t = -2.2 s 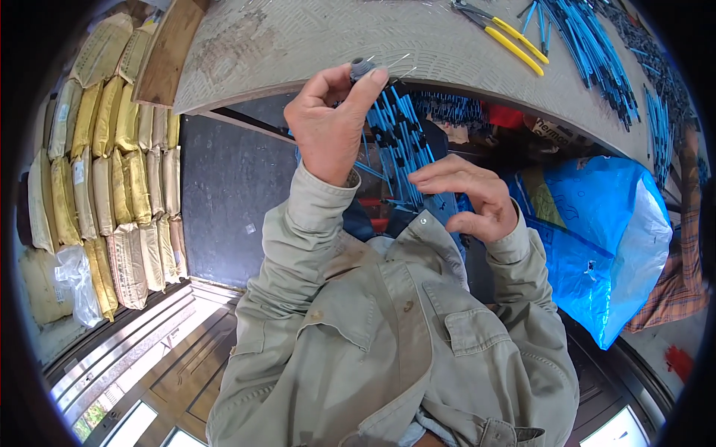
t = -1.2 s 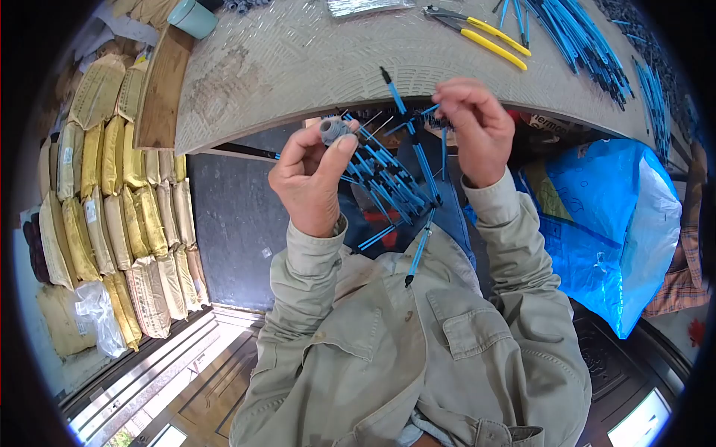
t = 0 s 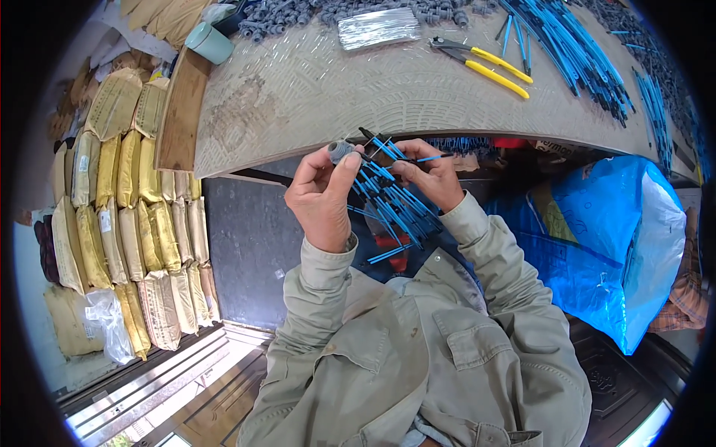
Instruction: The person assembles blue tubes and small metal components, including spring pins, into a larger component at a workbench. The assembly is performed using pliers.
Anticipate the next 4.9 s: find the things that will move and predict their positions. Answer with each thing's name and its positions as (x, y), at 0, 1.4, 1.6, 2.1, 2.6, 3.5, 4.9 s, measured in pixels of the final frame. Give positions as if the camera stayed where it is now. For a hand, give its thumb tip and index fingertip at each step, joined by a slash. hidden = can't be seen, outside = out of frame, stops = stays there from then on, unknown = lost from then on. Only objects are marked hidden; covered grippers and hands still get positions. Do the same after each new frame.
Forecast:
blue rib assembly with gray hub: (380, 192) (385, 200) (389, 199) (385, 192) (384, 201) (396, 237) (386, 221)
left hand: (348, 158)/(340, 147) (368, 195)/(364, 164) (373, 193)/(365, 164) (363, 176)/(354, 156) (362, 181)/(355, 158) (385, 217)/(382, 191) (361, 198)/(358, 175)
right hand: (396, 169)/(394, 153) (395, 209)/(400, 199) (401, 208)/(403, 197) (393, 209)/(395, 189) (391, 199)/(393, 188) (408, 223)/(410, 199) (424, 211)/(393, 199)

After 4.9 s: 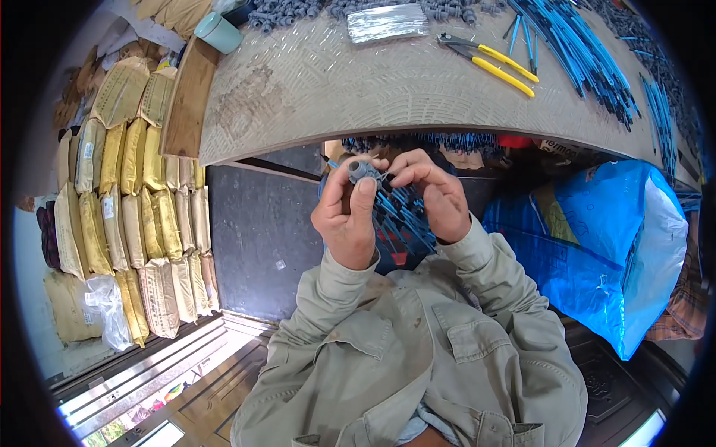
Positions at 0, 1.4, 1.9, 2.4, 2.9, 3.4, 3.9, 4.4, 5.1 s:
blue rib assembly with gray hub: (390, 203) (401, 185) (405, 184) (392, 183) (393, 184) (400, 172) (401, 164) (403, 162) (396, 168)
left hand: (367, 179)/(366, 158) (362, 158)/(365, 141) (363, 156)/(367, 138) (363, 158)/(364, 142) (370, 160)/(365, 141) (376, 148)/(373, 130) (379, 143)/(374, 124) (382, 141)/(377, 122) (374, 149)/(380, 134)
right hand: (427, 195)/(398, 183) (429, 167)/(416, 158) (446, 192)/(447, 176) (412, 185)/(412, 169) (412, 177)/(414, 156) (418, 168)/(424, 145) (421, 166)/(425, 142) (419, 166)/(424, 142) (419, 185)/(407, 156)

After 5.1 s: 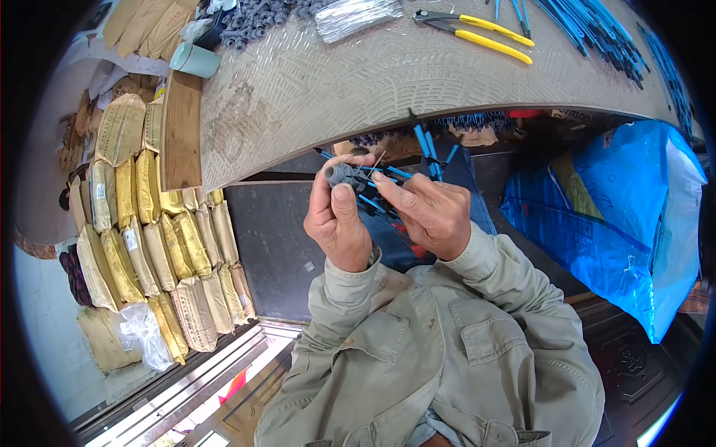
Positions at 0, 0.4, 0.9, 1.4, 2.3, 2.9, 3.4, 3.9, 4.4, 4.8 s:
blue rib assembly with gray hub: (371, 192) (373, 197) (385, 194) (381, 198) (371, 196) (370, 212) (366, 214) (359, 218) (338, 207) (356, 208)
left hand: (338, 183)/(347, 158) (342, 201)/(353, 163) (343, 184)/(341, 161) (337, 192)/(337, 168) (333, 189)/(333, 172) (331, 200)/(327, 186) (334, 199)/(328, 183) (336, 206)/(322, 187) stops
right hand: (404, 200)/(380, 178) (411, 221)/(386, 194) (455, 190)/(468, 160) (408, 188)/(400, 167) (398, 183)/(403, 182) (390, 193)/(395, 194) (381, 206)/(371, 183) (365, 199)/(357, 174) (361, 193)/(352, 174) (372, 200)/(359, 180)

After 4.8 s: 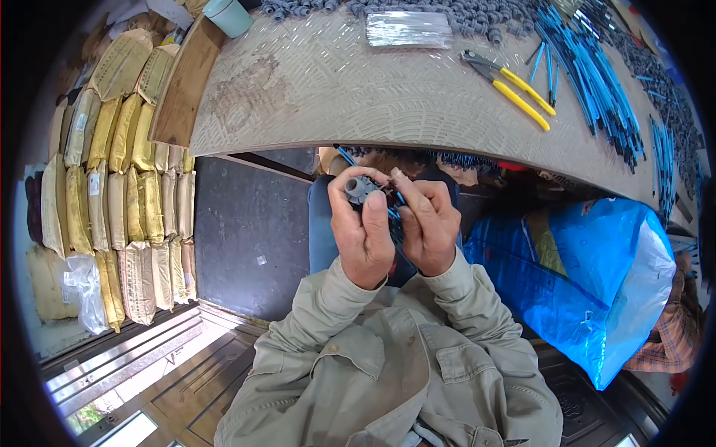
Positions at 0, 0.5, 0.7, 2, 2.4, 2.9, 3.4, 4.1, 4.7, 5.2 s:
blue rib assembly with gray hub: (389, 203) (394, 197) (398, 199) (387, 247) (382, 258) (300, 298) (244, 326) (270, 298) (263, 307) (265, 315)
yellow-handled pliers: (510, 83) (510, 83) (510, 83) (510, 83) (510, 83) (510, 83) (506, 74) (411, 212) (408, 218) (412, 224)
left hand: (371, 193)/(365, 171) (370, 192)/(380, 162) (379, 193)/(382, 161) (391, 254)/(374, 237) (399, 258)/(382, 244) (285, 282)/(264, 278) (256, 315)/(234, 313) (290, 295)/(268, 287) (282, 305)/(257, 296) (281, 317)/(257, 306)
right hand: (400, 200)/(400, 176) (410, 202)/(406, 181) (414, 204)/(406, 183) (404, 249)/(406, 233) (408, 253)/(410, 242) (496, 129)/(496, 124) (493, 95)/(507, 89) (334, 230)/(313, 241) (309, 252)/(273, 265) (310, 254)/(282, 270)

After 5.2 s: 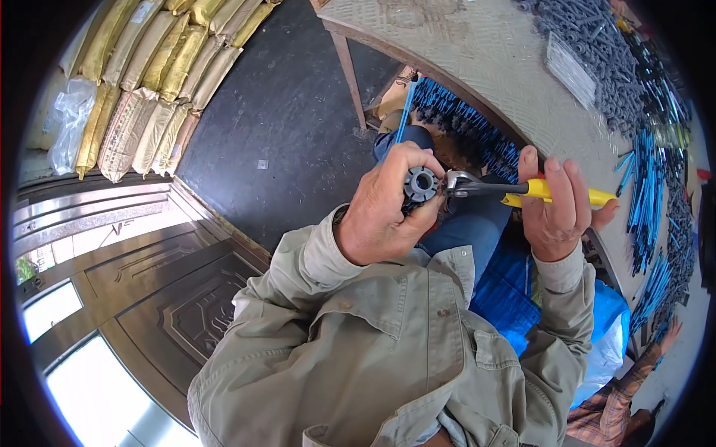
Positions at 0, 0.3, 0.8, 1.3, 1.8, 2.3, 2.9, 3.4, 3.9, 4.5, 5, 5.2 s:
blue rib assembly with gray hub: (420, 186) (423, 200) (442, 232) (440, 202) (445, 203) (448, 202) (452, 204) (458, 188) (423, 193) (445, 190) (417, 170) (434, 175)
yellow-handled pliers: (524, 192) (510, 209) (518, 250) (518, 239) (517, 242) (511, 226) (488, 263) (519, 167) (509, 189) (544, 183) (523, 193) (529, 194)
left hand: (433, 198)/(435, 167) (435, 212)/(442, 174) (450, 280)/(483, 221) (451, 266)/(482, 202) (454, 264)/(482, 203) (470, 255)/(482, 191) (447, 272)/(479, 207) (426, 265)/(475, 151) (456, 201)/(459, 176) (463, 205)/(464, 181) (457, 186)/(448, 159) (467, 193)/(461, 165)
right hand: (514, 156)/(526, 151) (510, 211)/(529, 194) (543, 274)/(513, 253) (538, 276)/(510, 248) (536, 279)/(525, 249) (527, 244)/(528, 219) (520, 288)/(501, 317) (470, 203)/(467, 199) (473, 210)/(478, 191) (482, 204)/(487, 192) (519, 205)/(523, 177) (539, 204)/(534, 171)

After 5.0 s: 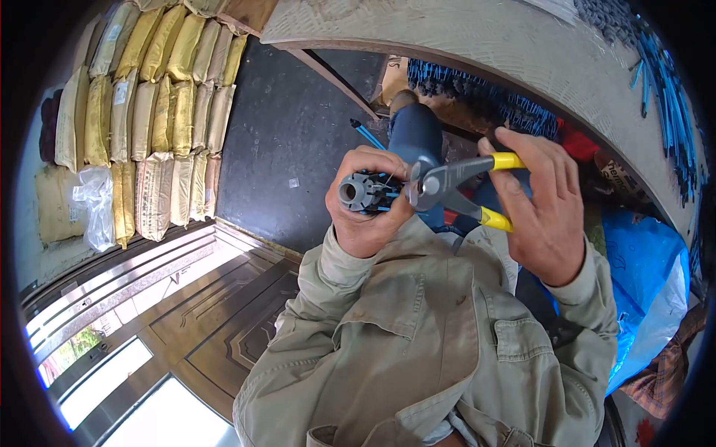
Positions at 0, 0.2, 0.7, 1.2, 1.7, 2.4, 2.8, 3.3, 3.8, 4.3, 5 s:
blue rib assembly with gray hub: (367, 192) (384, 193) (371, 200) (395, 205) (384, 216) (390, 237) (367, 223) (365, 211) (374, 211) (383, 206) (359, 195)
yellow-handled pliers: (479, 190) (487, 188) (470, 201) (500, 182) (483, 199) (474, 228) (455, 234) (464, 229) (475, 223) (477, 209) (454, 191)
left hand: (421, 192)/(397, 169) (432, 197)/(411, 172) (420, 204)/(400, 181) (433, 204)/(421, 188) (418, 218)/(407, 199) (420, 261)/(407, 211) (405, 269)/(410, 197) (409, 257)/(407, 188) (412, 264)/(415, 186) (425, 262)/(425, 185) (412, 240)/(394, 172)
right hand: (499, 193)/(490, 160) (525, 185)/(501, 147) (499, 200)/(488, 176) (503, 134)/(513, 139) (479, 170)/(486, 166) (476, 227)/(489, 211) (490, 241)/(495, 254) (511, 274)/(494, 217) (523, 235)/(507, 190) (523, 221)/(503, 182) (491, 206)/(497, 188)

